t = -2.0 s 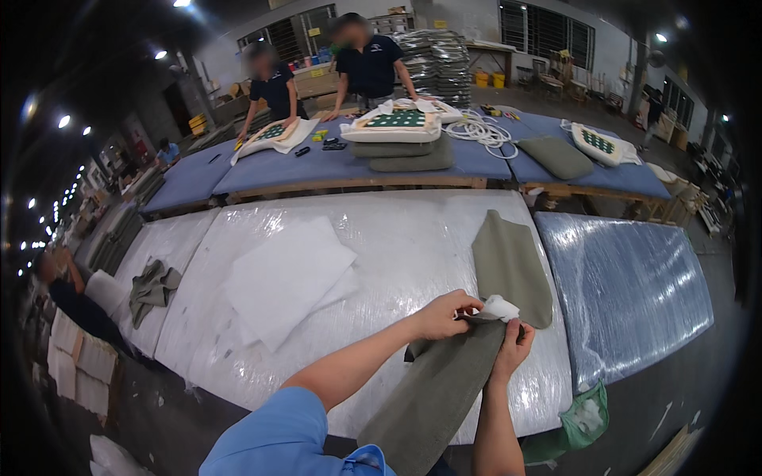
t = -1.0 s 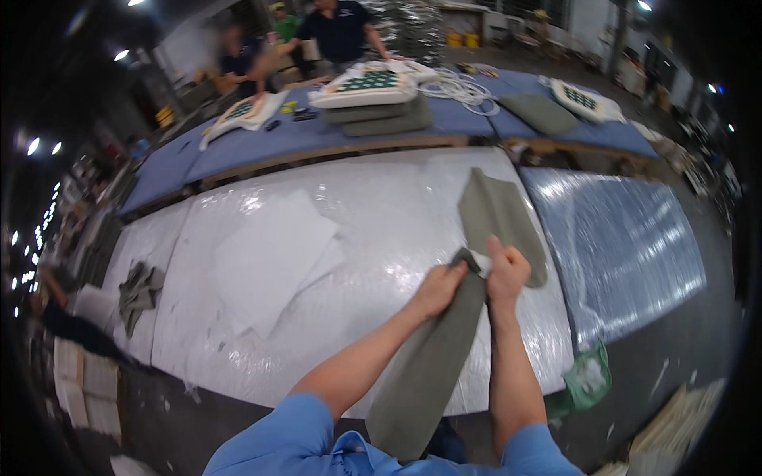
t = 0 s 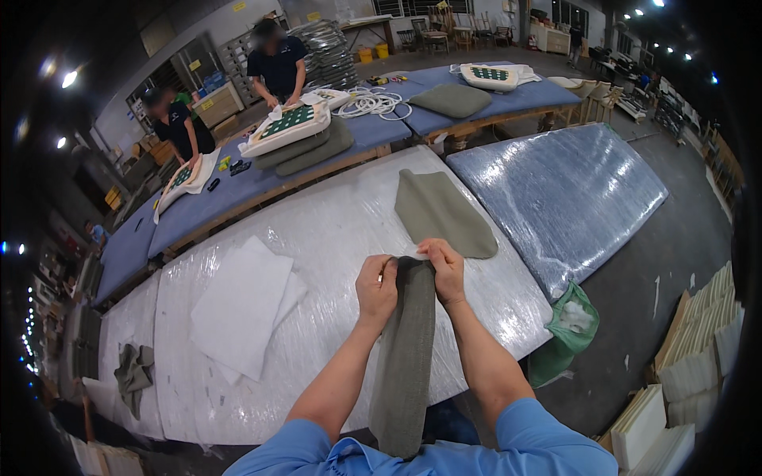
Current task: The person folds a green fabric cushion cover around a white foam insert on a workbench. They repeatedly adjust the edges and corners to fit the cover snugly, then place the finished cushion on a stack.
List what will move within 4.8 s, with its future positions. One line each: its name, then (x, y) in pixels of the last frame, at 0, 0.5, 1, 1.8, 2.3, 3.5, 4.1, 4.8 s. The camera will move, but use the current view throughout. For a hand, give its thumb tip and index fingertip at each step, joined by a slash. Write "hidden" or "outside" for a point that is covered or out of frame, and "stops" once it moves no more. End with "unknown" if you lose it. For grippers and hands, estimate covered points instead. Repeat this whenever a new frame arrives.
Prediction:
green fabric-covered foam cushion: (405, 351) (400, 341) (402, 337) (400, 337) (400, 351) (356, 376) (330, 348) (356, 334)
left hand: (393, 260)/(394, 261) (400, 233)/(399, 245) (408, 215)/(404, 234) (416, 255)/(419, 260) (416, 253)/(416, 260) (314, 417)/(328, 421) (306, 339)/(313, 320) (319, 278)/(300, 256)
right hand: (432, 244)/(421, 250) (423, 247)/(410, 266) (424, 244)/(416, 261) (439, 235)/(431, 254) (407, 222)/(409, 232) (415, 267)/(386, 297) (339, 416)/(335, 405) (351, 268)/(360, 259)

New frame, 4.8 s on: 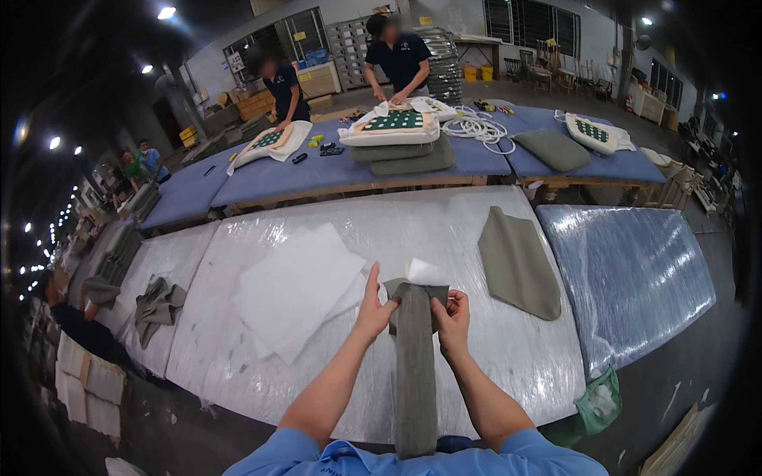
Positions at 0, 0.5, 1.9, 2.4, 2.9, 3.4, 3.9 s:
left hand: (398, 296)/(385, 267) (399, 287)/(400, 272) (394, 268)/(407, 268) (401, 267)/(413, 262) (401, 267)/(409, 260) (411, 273)/(413, 263) (409, 273)/(413, 261)
right hand: (435, 298)/(444, 291) (439, 288)/(433, 293) (415, 273)/(413, 265) (436, 283)/(444, 273) (428, 279)/(422, 267) (431, 269)/(427, 268) (429, 272)/(423, 268)

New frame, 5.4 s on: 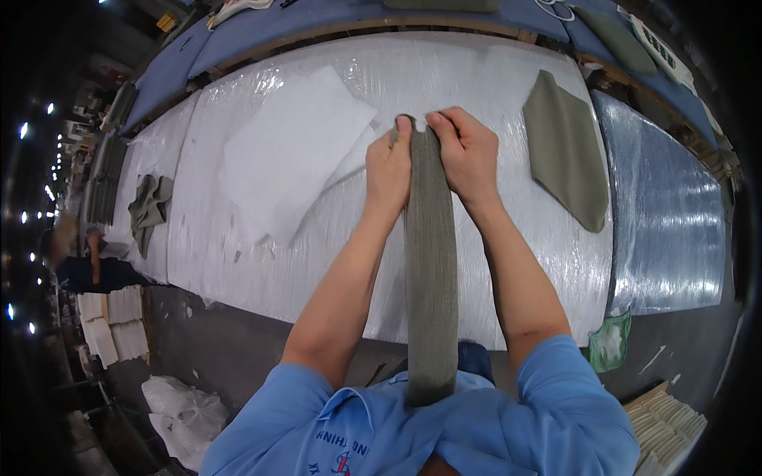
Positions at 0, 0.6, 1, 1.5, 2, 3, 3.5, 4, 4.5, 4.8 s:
green fabric-covered foam cushion: (431, 256) (390, 220) (407, 303) (421, 330) (438, 332) (447, 344) (441, 338) (441, 337) (448, 328) (445, 333)
left hand: (402, 115)/(410, 148) (269, 168)/(297, 154) (282, 282)/(316, 270) (374, 304)/(369, 301) (360, 296)/(358, 297) (375, 297)/(375, 301) (373, 297)/(370, 309) (364, 304)/(364, 315) (357, 300)/(357, 311) (358, 298)/(358, 310)
right hand: (430, 117)/(430, 120) (453, 299)/(463, 233) (485, 336)/(462, 312) (453, 390)/(410, 380) (390, 291)/(378, 270) (389, 277)/(402, 274) (409, 266)/(419, 256) (412, 246)/(426, 246) (431, 241)/(441, 234) (431, 235)/(442, 233)

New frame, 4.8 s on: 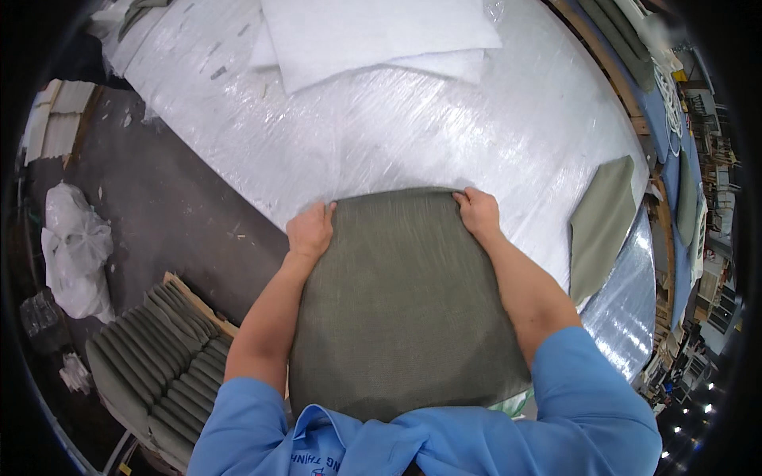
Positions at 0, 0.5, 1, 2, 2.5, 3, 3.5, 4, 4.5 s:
green fabric-covered foam cushion: (405, 303) (405, 300) (404, 300) (407, 299) (410, 283) (453, 302) (607, 381) (615, 371) (621, 382)
left hand: (333, 207)/(322, 219) (333, 203)/(321, 215) (336, 204)/(325, 217) (332, 239)/(328, 250) (294, 234)/(304, 238) (343, 275)/(420, 205) (642, 333)/(653, 304) (652, 307)/(655, 297) (638, 335)/(654, 282)
right hand: (454, 195)/(463, 202) (456, 194)/(465, 202) (455, 198)/(466, 207) (471, 249)/(464, 232) (461, 231)/(461, 214) (501, 301)/(491, 244) (581, 412)/(650, 358) (604, 406)/(626, 391) (645, 423)/(630, 390)

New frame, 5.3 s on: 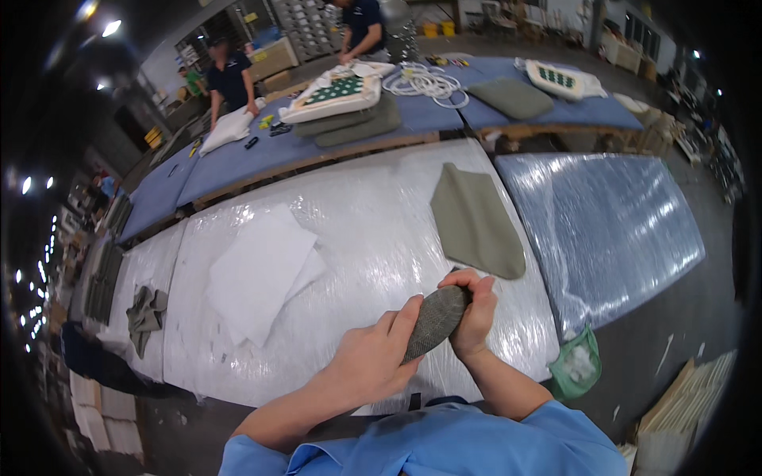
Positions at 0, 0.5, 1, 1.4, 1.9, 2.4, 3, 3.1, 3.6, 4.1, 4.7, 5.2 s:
green fabric-covered foam cushion: (429, 327) (439, 336) (431, 347) (428, 372) (433, 381) (426, 385) (422, 381) (420, 379) (427, 384) (429, 388) (431, 391) (444, 403)
left hand: (419, 361)/(412, 301) (442, 362)/(437, 324) (451, 371)/(443, 345) (445, 354)/(448, 347) (440, 356)/(448, 348) (434, 344)/(439, 342) (443, 336)/(444, 331) (447, 346)/(451, 338) (447, 352)/(452, 343) (443, 345)/(447, 340) (426, 339)/(417, 325) (432, 340)/(423, 339)
right hand: (485, 276)/(447, 288) (473, 316)/(448, 322) (478, 328)/(453, 337) (492, 337)/(463, 348) (494, 342)/(469, 357) (471, 327)/(457, 344) (482, 322)/(459, 340) (494, 328)/(465, 347) (492, 323)/(469, 346) (471, 318)/(462, 339) (435, 327)/(437, 320) (439, 332)/(443, 332)

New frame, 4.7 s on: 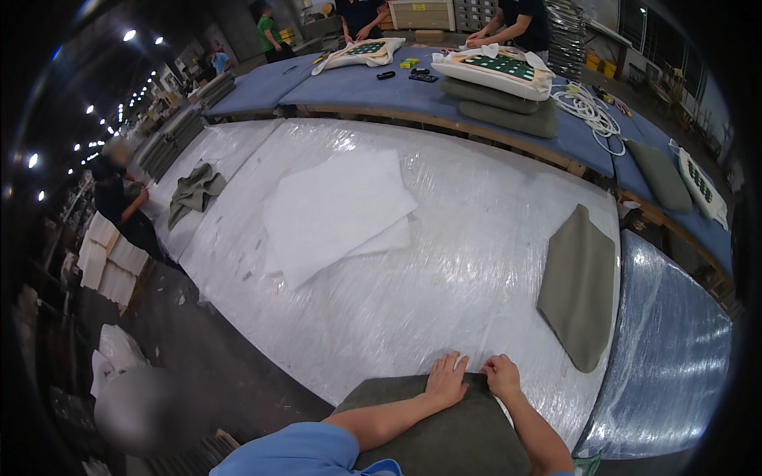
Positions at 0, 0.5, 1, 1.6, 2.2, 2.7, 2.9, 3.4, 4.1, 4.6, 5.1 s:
green fabric-covered foam cushion: (435, 434) (437, 451) (437, 455) (437, 454) (437, 440) (499, 437) (500, 430) (469, 431) (430, 439) (421, 446) (414, 448)
left hand: (466, 381)/(467, 361) (469, 384)/(461, 376) (464, 378)/(460, 377) (463, 374)/(461, 370) (459, 389)/(463, 373) (472, 470)/(508, 429) (478, 464)/(499, 428) (484, 455)/(488, 425) (458, 415)/(466, 406) (460, 414)/(468, 404) (452, 408)/(460, 400)
right hand: (481, 372)/(486, 366) (481, 380)/(483, 380) (476, 375)/(475, 381) (479, 367)/(478, 369) (532, 377)/(519, 380) (537, 454)/(516, 426) (533, 436)/(513, 430) (529, 444)/(511, 448) (484, 409)/(480, 412) (469, 372)/(470, 374) (474, 362)/(474, 367)

